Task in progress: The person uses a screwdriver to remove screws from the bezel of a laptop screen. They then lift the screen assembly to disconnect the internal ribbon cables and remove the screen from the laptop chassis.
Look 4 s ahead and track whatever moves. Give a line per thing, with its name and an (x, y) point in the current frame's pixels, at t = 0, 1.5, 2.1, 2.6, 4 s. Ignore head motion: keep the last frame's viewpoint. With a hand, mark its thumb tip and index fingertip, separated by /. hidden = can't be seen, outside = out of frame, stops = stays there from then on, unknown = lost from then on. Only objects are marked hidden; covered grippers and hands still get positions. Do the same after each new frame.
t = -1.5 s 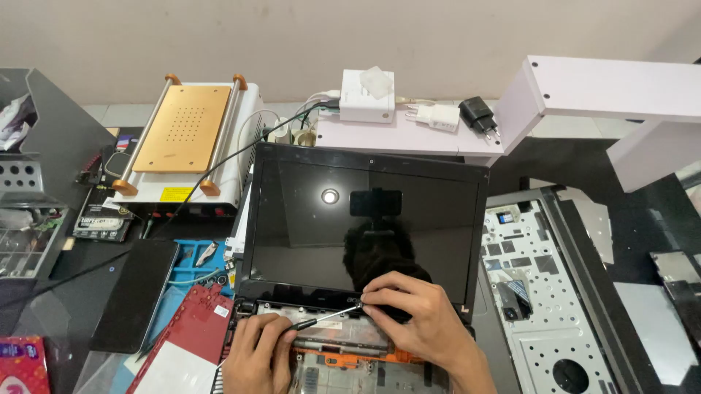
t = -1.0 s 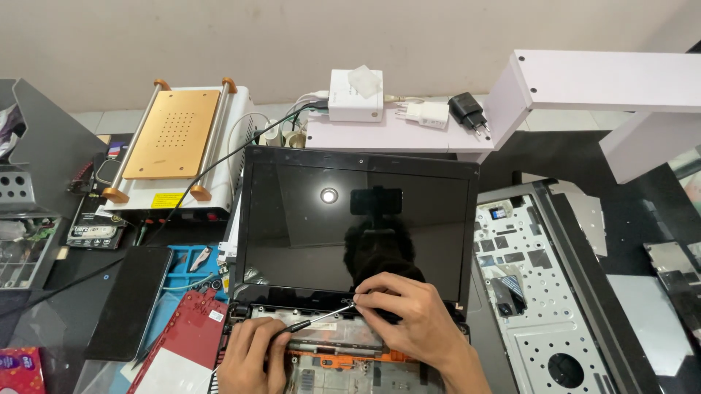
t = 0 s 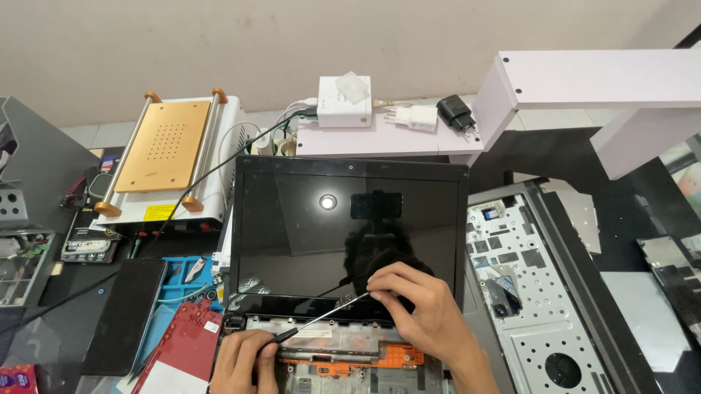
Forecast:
black-handled screwdriver: (303, 327) (290, 325) (274, 327) (355, 350) (458, 342)
left hand: (272, 340)/(268, 337) (266, 338)/(261, 333) (251, 337)/(242, 333) (332, 360)/(328, 337) (462, 349)/(444, 337)
right hand: (378, 295)/(372, 290) (400, 271)/(418, 227) (450, 255)/(463, 220) (452, 257)/(468, 221) (463, 257)/(474, 223)

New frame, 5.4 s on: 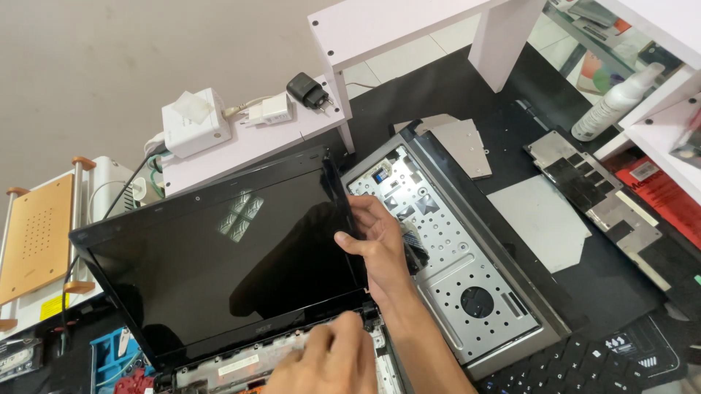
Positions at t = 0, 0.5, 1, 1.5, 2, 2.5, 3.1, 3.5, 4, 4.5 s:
black-handled screwdriver: hidden (294, 350) (260, 352) (235, 350) (220, 351) (212, 356) stops
left hand: (356, 339)/(343, 349) (266, 354)/(255, 345) (228, 367)/(229, 365) (208, 369)/(206, 365) (203, 369)/(200, 364) (203, 369)/(196, 363) (202, 369)/(193, 362) stops
right hand: (337, 242)/(341, 202) (343, 239)/(345, 201) (329, 228)/(334, 198) (290, 285)/(281, 272) (282, 293)/(284, 286) (259, 325)/(253, 313) (258, 324)/(250, 310) (261, 323)/(252, 313) (263, 318)/(257, 314) (260, 319)/(249, 308)

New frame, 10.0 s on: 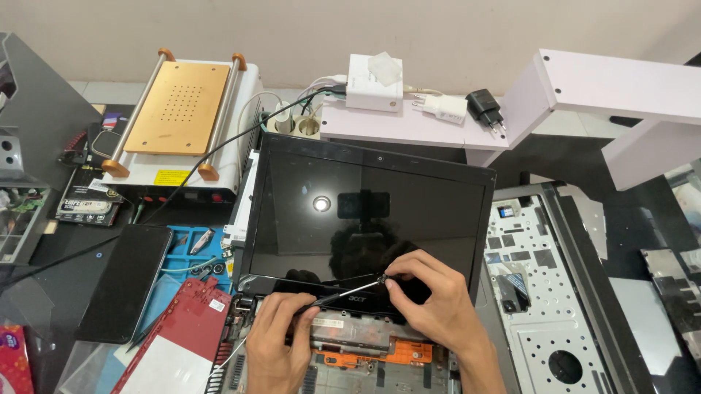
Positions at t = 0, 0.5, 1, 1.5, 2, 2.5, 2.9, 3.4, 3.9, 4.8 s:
black-handled screwdriver: (334, 297) (335, 296) (334, 294) (329, 291) (329, 293) (328, 293) (328, 298) (370, 327) (432, 337) (443, 333)
left hand: (313, 307)/(308, 298) (315, 306)/(310, 297) (314, 305)/(308, 296) (305, 300)/(298, 295) (305, 306)/(298, 298) (303, 304)/(297, 299) (302, 303)/(300, 297) (340, 322)/(340, 317) (402, 344)/(410, 329) (508, 370)/(483, 347)
right hand: (391, 284)/(392, 274) (391, 277)/(392, 272) (393, 269)/(394, 262) (415, 255)/(410, 256) (411, 261)/(409, 261) (499, 236)/(526, 212) (473, 236)/(480, 222) (482, 238)/(486, 219) stops

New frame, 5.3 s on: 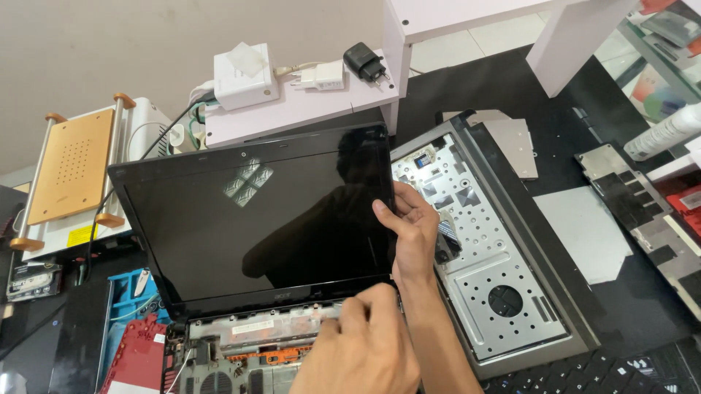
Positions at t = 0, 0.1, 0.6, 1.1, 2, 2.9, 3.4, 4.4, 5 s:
black-handled screwdriver: (347, 309) (348, 309) (311, 311) (282, 314) (240, 301) (251, 298) (248, 301) stops
left hand: (396, 343)/(370, 325) (403, 341)/(376, 319) (325, 336)/(326, 310) (249, 323)/(250, 317) (220, 316)/(214, 309) (234, 314)/(226, 305) stops
right hand: (377, 205)/(377, 184) (376, 204)/(377, 184) (377, 205)/(380, 182) (374, 204)/(380, 179) (315, 264)/(312, 257) (304, 271)/(303, 264) (302, 283)/(301, 265) (290, 284)/(290, 266) (287, 284)/(285, 270)

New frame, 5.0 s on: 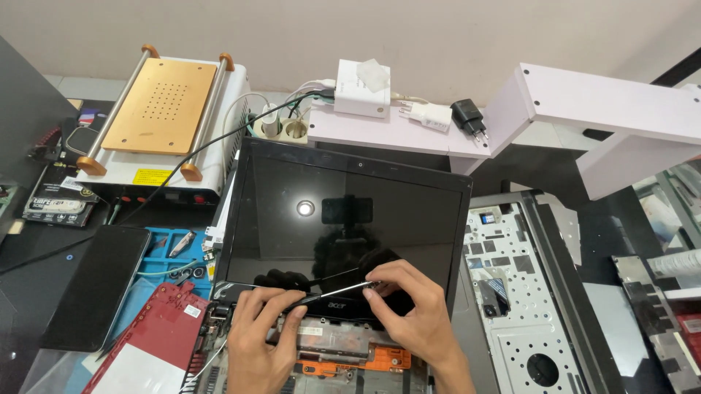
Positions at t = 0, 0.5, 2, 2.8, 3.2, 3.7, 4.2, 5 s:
black-handled screwdriver: (318, 297) (320, 300) (319, 295) (327, 296) (327, 294) (321, 293) (312, 299) (371, 342)
left hand: (301, 308)/(298, 294) (303, 309)/(300, 294) (300, 306)/(298, 295) (307, 306)/(306, 292) (307, 304)/(306, 289) (303, 302)/(301, 288) (293, 311)/(292, 298) (356, 343)/(366, 330)
right hand: (368, 292)/(370, 278) (370, 293)/(370, 284) (395, 265)/(390, 259) (405, 269)/(402, 262) (402, 269)/(398, 262) (418, 265)/(410, 237) (454, 218)/(459, 205) (476, 221)/(476, 208)

